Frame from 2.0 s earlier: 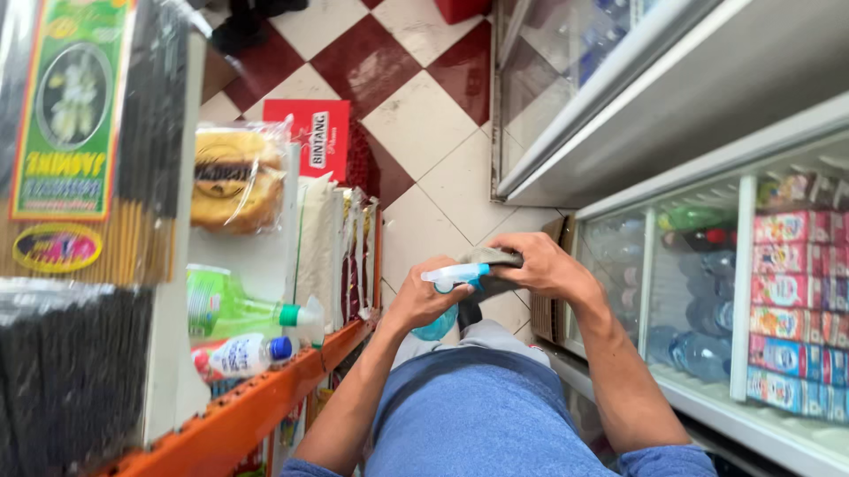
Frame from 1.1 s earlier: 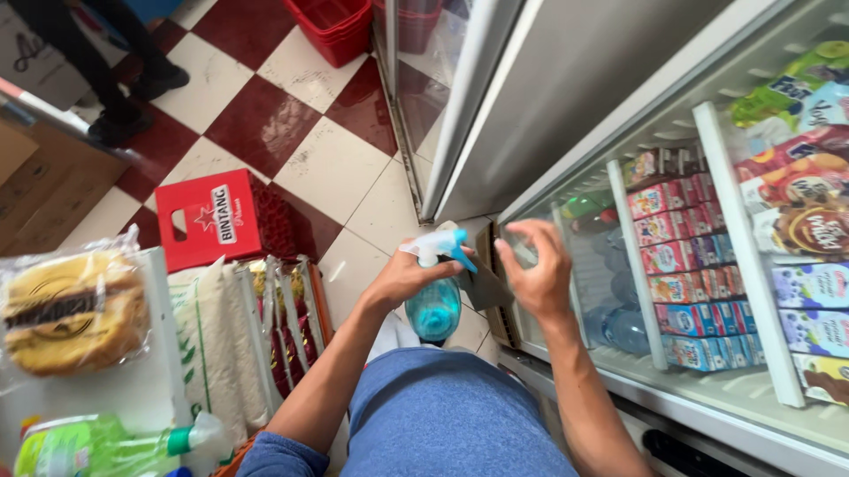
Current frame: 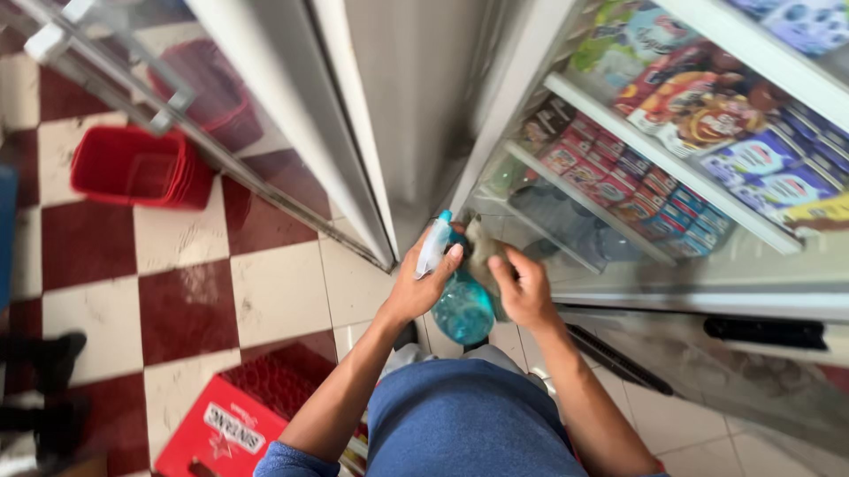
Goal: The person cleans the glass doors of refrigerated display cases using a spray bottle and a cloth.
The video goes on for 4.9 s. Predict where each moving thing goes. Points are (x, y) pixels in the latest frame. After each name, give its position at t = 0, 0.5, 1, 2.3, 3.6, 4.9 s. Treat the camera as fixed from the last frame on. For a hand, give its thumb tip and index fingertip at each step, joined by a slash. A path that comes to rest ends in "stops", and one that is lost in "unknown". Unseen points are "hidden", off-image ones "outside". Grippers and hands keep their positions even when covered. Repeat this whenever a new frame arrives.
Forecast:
teal spray bottle: (456, 288) (541, 196) (561, 179) (517, 147) (784, 218) outside
olive-brown cleaning cloth: (483, 252) (732, 238) outside outside outside outside
left hand: (462, 247)/(462, 230) (596, 133)/(585, 136) (616, 105)/(606, 115) (551, 78)/(569, 66) outside outside
right hand: (491, 257)/(483, 241) (769, 287)/(782, 248) (821, 246)/outside (583, 40)/outside unknown

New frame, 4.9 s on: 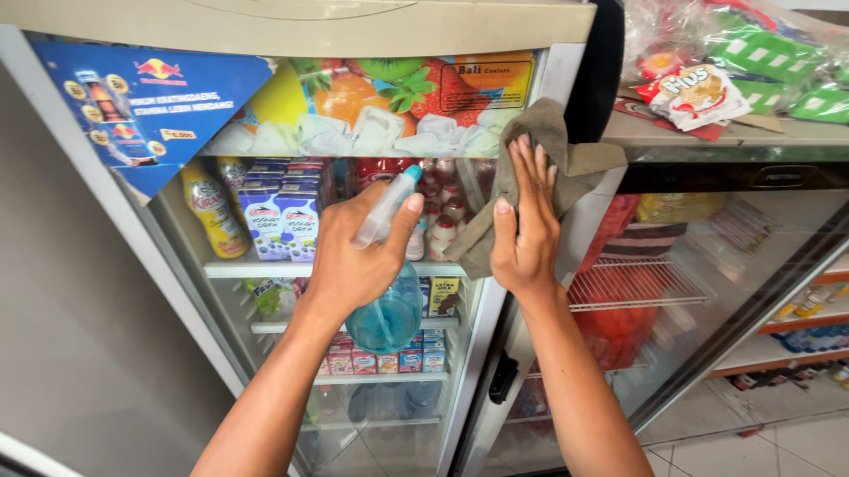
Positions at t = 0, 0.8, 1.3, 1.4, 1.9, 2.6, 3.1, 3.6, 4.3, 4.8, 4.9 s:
teal spray bottle: (386, 272) (349, 273) (304, 286) (274, 302) (230, 323) (262, 334) (240, 348) (149, 374) (165, 370) (230, 365) (241, 370)
olive-brown cleaning cloth: (533, 179) (537, 188) (501, 197) (454, 176) (510, 154) (482, 160) (354, 161) (247, 233) (284, 251) (348, 270) (395, 241)
left hand: (418, 200)/(407, 208) (395, 193)/(382, 201) (329, 236)/(323, 209) (291, 256)/(285, 232) (250, 274)/(251, 255) (298, 293)/(301, 274) (266, 307)/(268, 292) (176, 320)/(172, 309) (196, 325)/(194, 316) (254, 329)/(250, 311) (261, 337)/(256, 318)
right hand: (505, 198)/(518, 147) (519, 193)/(535, 138) (443, 187)/(481, 133) (386, 174)/(424, 116) (447, 137)/(494, 85) (403, 155)/(532, 102) (290, 174)/(319, 105) (207, 253)/(162, 203) (262, 282)/(219, 238) (307, 295)/(292, 240) (345, 274)/(347, 211)

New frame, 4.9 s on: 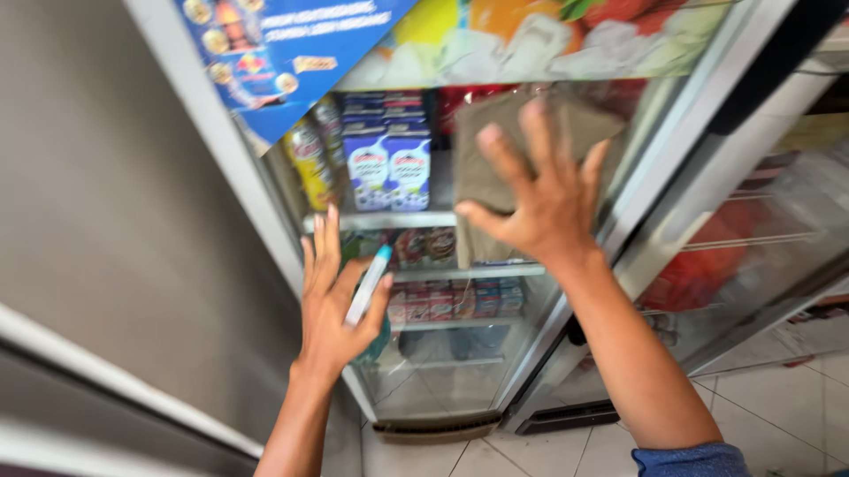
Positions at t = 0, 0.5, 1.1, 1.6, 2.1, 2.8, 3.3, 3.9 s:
teal spray bottle: (370, 311) (429, 316) (363, 323) (309, 345) (302, 359) (313, 358) (358, 355) (434, 352)
olive-brown cleaning cloth: (533, 172) (562, 252) (461, 207) (340, 253) (363, 200) (421, 227) (453, 231) (582, 265)
left hand: (387, 278)/(378, 258) (442, 287)/(441, 270) (361, 293)/(361, 283) (288, 303)/(300, 292) (292, 311)/(306, 302) (317, 312)/(324, 305) (373, 330)/(362, 311) (448, 320)/(434, 301)
right hand: (464, 211)/(484, 137) (509, 263)/(559, 210) (397, 227)/(405, 168) (305, 264)/(268, 225) (295, 221)/(304, 154) (366, 234)/(402, 179) (396, 233)/(408, 185) (557, 261)/(611, 227)

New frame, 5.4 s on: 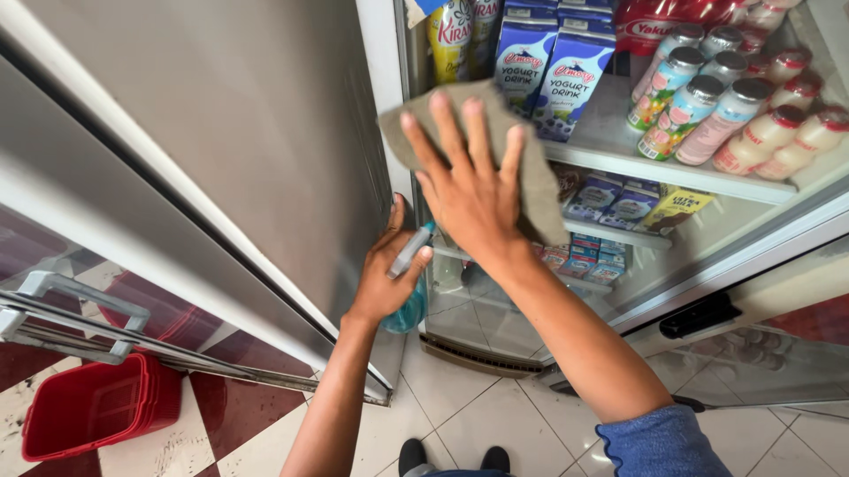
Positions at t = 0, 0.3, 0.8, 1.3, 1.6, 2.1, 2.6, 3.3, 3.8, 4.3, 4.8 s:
teal spray bottle: (406, 284) (421, 276) (530, 271) (493, 282) (435, 288) (407, 275) (424, 274) (561, 308) (491, 305) (432, 288) (421, 286)
olive-brown cleaning cloth: (474, 162) (515, 216) (689, 250) (664, 200) (517, 208) (473, 230) (486, 183) (728, 270) (713, 176) (504, 207) (529, 166)
left hand: (430, 250)/(425, 240) (442, 253)/(434, 239) (552, 257)/(548, 227) (506, 262)/(501, 238) (447, 257)/(439, 238) (410, 240)/(411, 230) (424, 237)/(424, 221) (588, 292)/(584, 255) (502, 277)/(497, 247) (437, 251)/(433, 229) (433, 248)/(432, 227)
right hand: (423, 170)/(417, 117) (470, 228)/(471, 184) (630, 237)/(727, 215) (578, 192)/(673, 151) (459, 216)/(474, 165) (437, 247)/(411, 198) (436, 194)/(451, 138) (667, 256)/(753, 228) (607, 159)/(725, 101) (444, 211)/(438, 166) (462, 172)/(497, 115)

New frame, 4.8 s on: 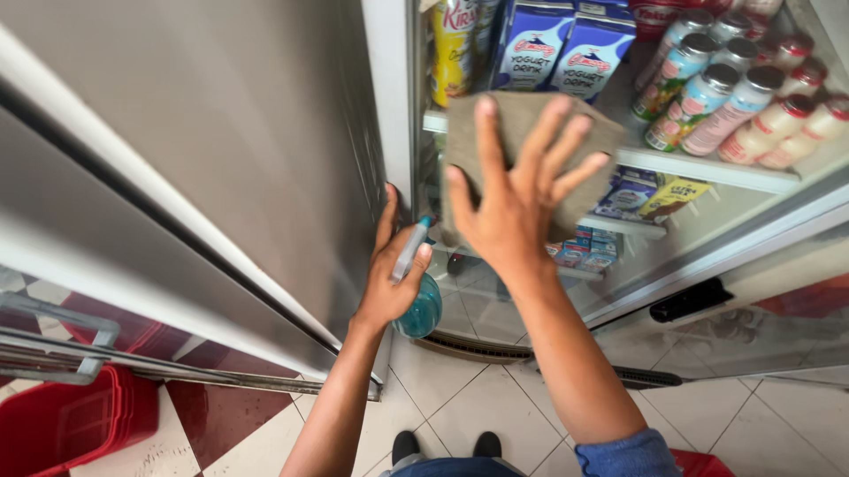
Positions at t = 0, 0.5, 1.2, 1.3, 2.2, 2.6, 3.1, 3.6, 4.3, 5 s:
teal spray bottle: (417, 285) (475, 302) (598, 312) (594, 309) (567, 306) (558, 302) (455, 302) (414, 273) (401, 263) (403, 256)
olive-brown cleaning cloth: (524, 162) (608, 243) (766, 328) (774, 308) (717, 214) (670, 244) (546, 188) (483, 247) (468, 241) (484, 230)
left hand: (428, 246)/(426, 225) (476, 267)/(482, 253) (636, 275)/(612, 278) (626, 274)/(602, 281) (566, 279)/(559, 264) (560, 276)/(555, 258) (452, 270)/(447, 252) (408, 237)/(409, 221) (389, 224)/(393, 208) (387, 216)/(390, 193)
right hand: (456, 168)/(492, 111) (551, 230)/(582, 193) (840, 340)/(819, 302) (830, 328)/(815, 294) (658, 219)/(745, 184) (626, 243)/(700, 216) (491, 189)/(536, 139) (463, 260)/(473, 221) (447, 246)/(453, 214) (446, 225)/(447, 196)

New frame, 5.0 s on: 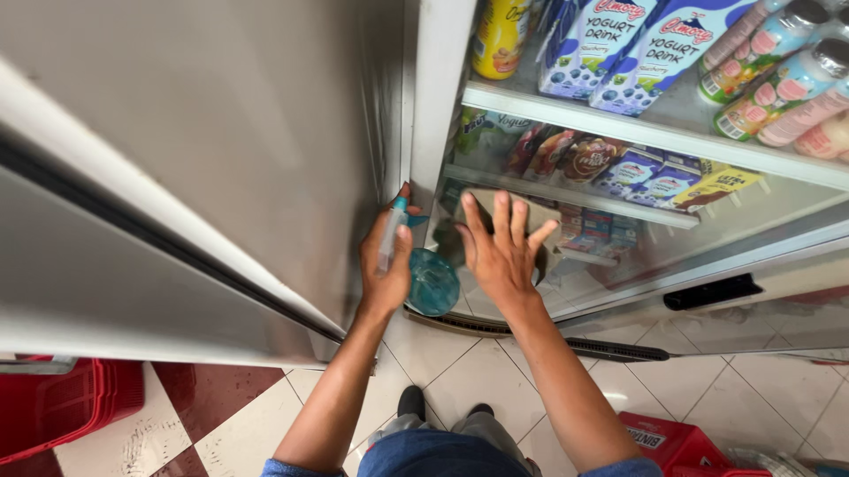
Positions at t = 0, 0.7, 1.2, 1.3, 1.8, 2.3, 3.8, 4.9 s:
teal spray bottle: (422, 265) (428, 276) (475, 301) (493, 305) (564, 339) (603, 352) (532, 326) (459, 295)
olive-brown cleaning cloth: (504, 232) (502, 234) (556, 235) (549, 242) (699, 285) (734, 274) (623, 228) (502, 220)
left hand: (405, 223)/(405, 195) (417, 238)/(413, 205) (468, 268)/(466, 244) (497, 282)/(491, 253) (579, 328)/(573, 294) (617, 339)/(609, 310) (537, 308)/(529, 283) (454, 255)/(456, 239)
right hand: (461, 224)/(465, 195) (459, 224)/(461, 197) (493, 220)/(532, 186) (495, 233)/(528, 200) (665, 265)/(772, 252) (697, 256)/(803, 238) (555, 219)/(606, 189) (487, 218)/(468, 184)

